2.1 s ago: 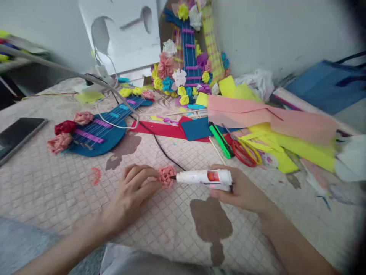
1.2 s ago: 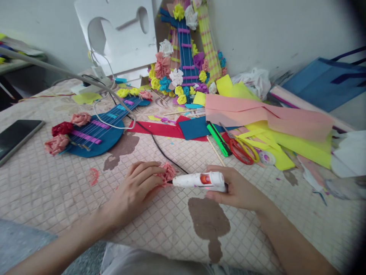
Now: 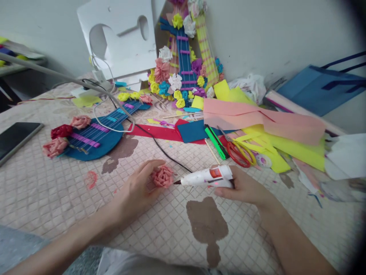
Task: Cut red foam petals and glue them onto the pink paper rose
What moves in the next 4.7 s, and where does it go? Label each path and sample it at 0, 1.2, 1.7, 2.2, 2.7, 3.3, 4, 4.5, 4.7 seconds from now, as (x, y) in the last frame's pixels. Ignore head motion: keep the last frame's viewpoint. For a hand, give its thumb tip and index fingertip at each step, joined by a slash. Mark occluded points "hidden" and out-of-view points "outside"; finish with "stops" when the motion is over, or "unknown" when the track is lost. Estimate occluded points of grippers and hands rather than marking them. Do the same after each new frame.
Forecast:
pink paper rose: (163, 176) (166, 180) (165, 175) (165, 176) (163, 170) (148, 158) (135, 156) stops
white hot glue gun: (209, 176) (203, 173) (206, 171) (206, 171) (203, 178) (207, 169) (180, 97) (174, 104) (178, 104)
left hand: (161, 183)/(166, 164) (165, 186)/(171, 164) (162, 182)/(167, 160) (161, 182)/(170, 160) (161, 178)/(167, 155) (151, 167)/(146, 140) (137, 161)/(134, 139) (139, 160)/(137, 137) (138, 160)/(137, 138)
right hand: (213, 192)/(207, 183) (204, 187)/(205, 182) (207, 187)/(204, 180) (207, 186)/(204, 178) (204, 193)/(206, 185) (207, 183)/(204, 174) (178, 106)/(181, 106) (177, 112)/(178, 109) (186, 112)/(187, 104)

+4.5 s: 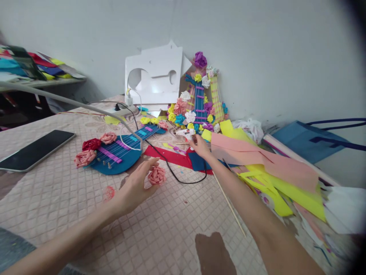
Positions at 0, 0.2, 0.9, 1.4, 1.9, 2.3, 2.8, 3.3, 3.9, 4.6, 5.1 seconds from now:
pink paper rose: (157, 176) (156, 175) (171, 149) (169, 151) (169, 151) (169, 151) (173, 153) (190, 171) (193, 182) (193, 187) (191, 182)
left hand: (156, 182)/(160, 161) (155, 181)/(159, 161) (174, 153)/(174, 139) (171, 155)/(172, 140) (171, 156)/(171, 140) (170, 156)/(171, 140) (173, 159)/(175, 140) (188, 179)/(196, 158) (191, 187)/(199, 164) (190, 193)/(203, 171) (188, 188)/(199, 167)
right hand: (189, 140)/(190, 137) (199, 143)/(200, 136) (214, 165)/(210, 161) (190, 140)/(191, 138) (186, 142)/(189, 139) (187, 141)/(190, 140) (197, 147)/(198, 143) (200, 189)/(202, 185) (206, 183)/(200, 181) (201, 190)/(196, 192) (232, 173)/(233, 173)

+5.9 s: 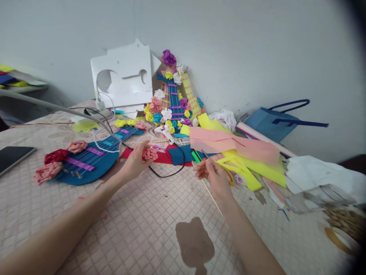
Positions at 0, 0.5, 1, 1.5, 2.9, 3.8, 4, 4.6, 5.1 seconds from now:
right hand: (206, 160)/(200, 166) (184, 177)/(182, 181) (180, 181)/(179, 186) (180, 181)/(179, 186) (182, 181)/(186, 192) (178, 185)/(188, 195) (176, 189)/(180, 196) (173, 192)/(179, 199) (176, 190)/(176, 194)

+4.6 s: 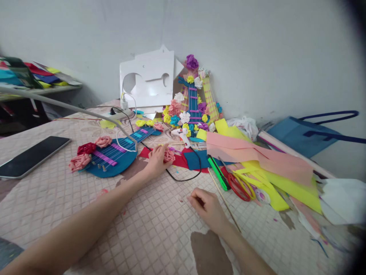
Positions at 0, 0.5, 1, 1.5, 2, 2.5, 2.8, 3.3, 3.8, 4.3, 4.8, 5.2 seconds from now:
left hand: (170, 161)/(169, 145) (171, 162)/(170, 144) (185, 174)/(188, 175) (194, 197)/(188, 197) (185, 185)/(183, 188) (187, 192)/(179, 193) (186, 192)/(186, 197) (187, 199)/(186, 203) (188, 203)/(188, 206) (189, 204)/(187, 208) (190, 204)/(188, 207) (184, 194)/(187, 198)
right hand: (189, 197)/(195, 207) (192, 196)/(193, 201) (194, 193)/(189, 189) (186, 207)/(184, 208) (202, 186)/(206, 197) (202, 190)/(202, 196) (211, 185)/(208, 184) (258, 175)/(256, 178) (254, 172)/(251, 174) (239, 163)/(238, 163) (235, 160)/(232, 162) (210, 170)/(210, 171)

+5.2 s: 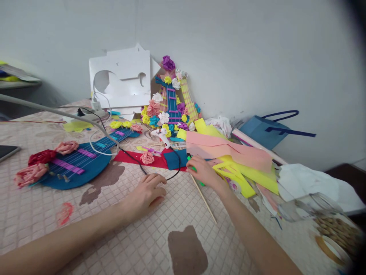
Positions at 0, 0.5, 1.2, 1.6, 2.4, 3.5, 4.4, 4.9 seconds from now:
small red foam piece: (165, 151) (165, 151) (166, 153) (165, 173) (168, 198) (162, 200) (164, 204) (166, 200)
left hand: (162, 195)/(165, 199) (162, 194)/(167, 193) (161, 191)/(165, 192) (160, 174)/(166, 181) (169, 194)/(167, 191) (168, 189)/(163, 195) (166, 193)/(169, 197) (155, 176)/(157, 185)
right hand: (189, 168)/(188, 169) (183, 161)/(182, 163) (168, 156)/(169, 158) (173, 183)/(170, 189) (172, 191)/(173, 193) (172, 189)/(174, 194) (169, 192)/(169, 196) (171, 190)/(171, 195)

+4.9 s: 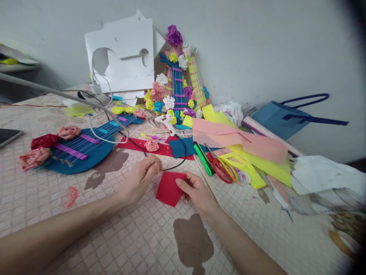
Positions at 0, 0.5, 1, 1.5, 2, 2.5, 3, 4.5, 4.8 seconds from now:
red and yellow scissors: (220, 167) (220, 167) (222, 163) (205, 167) (198, 171) (202, 171) (196, 174) (197, 171) (202, 171)
left hand: (159, 164)/(161, 173) (174, 178)/(170, 182) (176, 181)/(168, 184) (176, 185)/(169, 186) (174, 190)/(170, 186) (173, 180)/(167, 181) (172, 177)/(167, 178) (171, 173)/(166, 174) (166, 176)/(168, 178)
right hand: (176, 178)/(176, 183) (205, 162)/(206, 167) (223, 166)/(228, 162) (192, 171)/(195, 173) (183, 181)/(190, 177) (190, 172)/(192, 175) (186, 176)/(187, 178) (183, 182)/(189, 174) (187, 180)/(191, 174)

